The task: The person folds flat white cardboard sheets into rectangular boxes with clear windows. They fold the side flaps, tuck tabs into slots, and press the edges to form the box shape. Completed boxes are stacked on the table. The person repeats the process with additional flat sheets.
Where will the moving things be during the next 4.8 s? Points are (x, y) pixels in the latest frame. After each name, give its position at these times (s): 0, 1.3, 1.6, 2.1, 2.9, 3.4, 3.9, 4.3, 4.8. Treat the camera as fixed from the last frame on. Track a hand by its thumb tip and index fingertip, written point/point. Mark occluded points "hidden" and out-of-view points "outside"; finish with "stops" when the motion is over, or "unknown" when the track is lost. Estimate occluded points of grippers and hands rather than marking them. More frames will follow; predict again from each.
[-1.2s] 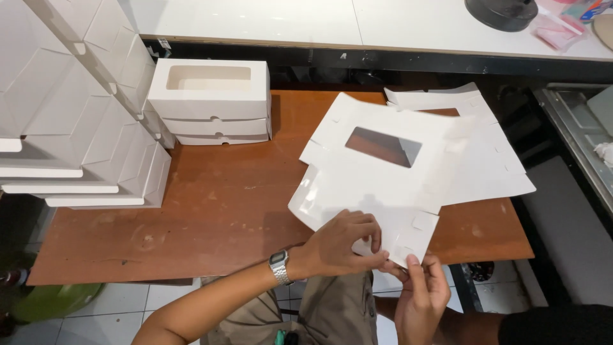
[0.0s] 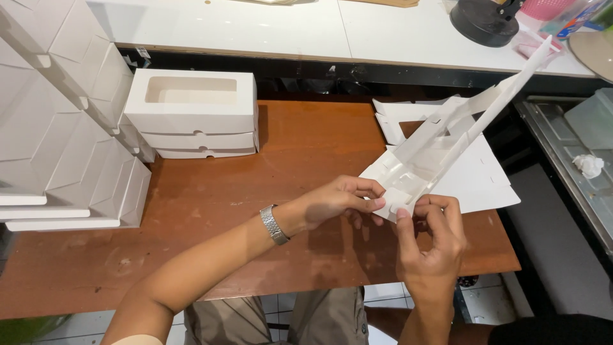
white cardboard box blank with window: (436, 153) (430, 152) (431, 154) (428, 152) (418, 150) (408, 151) (411, 149) (443, 172) (389, 188)
left hand: (386, 205)/(385, 211) (389, 212)/(400, 220) (387, 228)/(403, 222) (392, 227)/(406, 223) (398, 230)/(412, 224) (399, 231)/(407, 226) (401, 213)/(398, 213) (384, 200)/(383, 185) (351, 203)/(332, 205)
right hand: (404, 210)/(404, 219) (400, 225)/(408, 221) (408, 225)/(409, 240) (404, 229)/(404, 238) (414, 228)/(413, 236) (402, 229)/(402, 237) (394, 237)/(401, 219) (424, 215)/(418, 203) (447, 215)/(423, 219)

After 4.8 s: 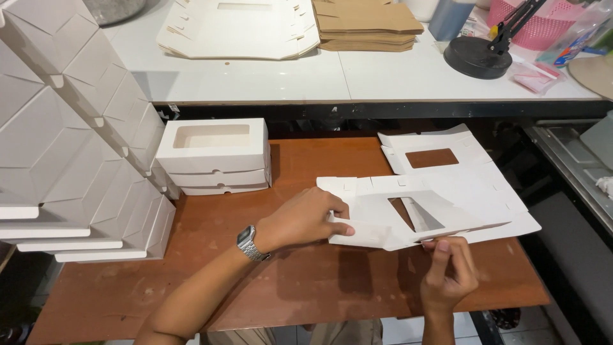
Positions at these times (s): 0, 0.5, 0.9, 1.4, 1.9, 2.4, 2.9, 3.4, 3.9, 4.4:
white cardboard box blank with window: (388, 216) (382, 230) (379, 242) (361, 224) (338, 220) (345, 214) (342, 218) (350, 221) (341, 212) (342, 216)
left hand: (351, 231)/(334, 234) (349, 216)/(347, 220) (341, 205)/(341, 205) (297, 216)/(316, 199) (297, 200)/(309, 205) (307, 221)/(310, 207) (303, 210)/(300, 213) (307, 207)/(316, 210) (292, 198)/(312, 191) (296, 210)/(320, 199)
right hand: (447, 240)/(426, 246) (479, 257)/(448, 267) (441, 284)/(426, 312) (407, 270)/(420, 285) (385, 240)/(372, 231) (397, 238)/(406, 232) (379, 245)/(380, 231) (377, 238)/(384, 237) (393, 226)/(382, 224) (388, 224)/(391, 249)

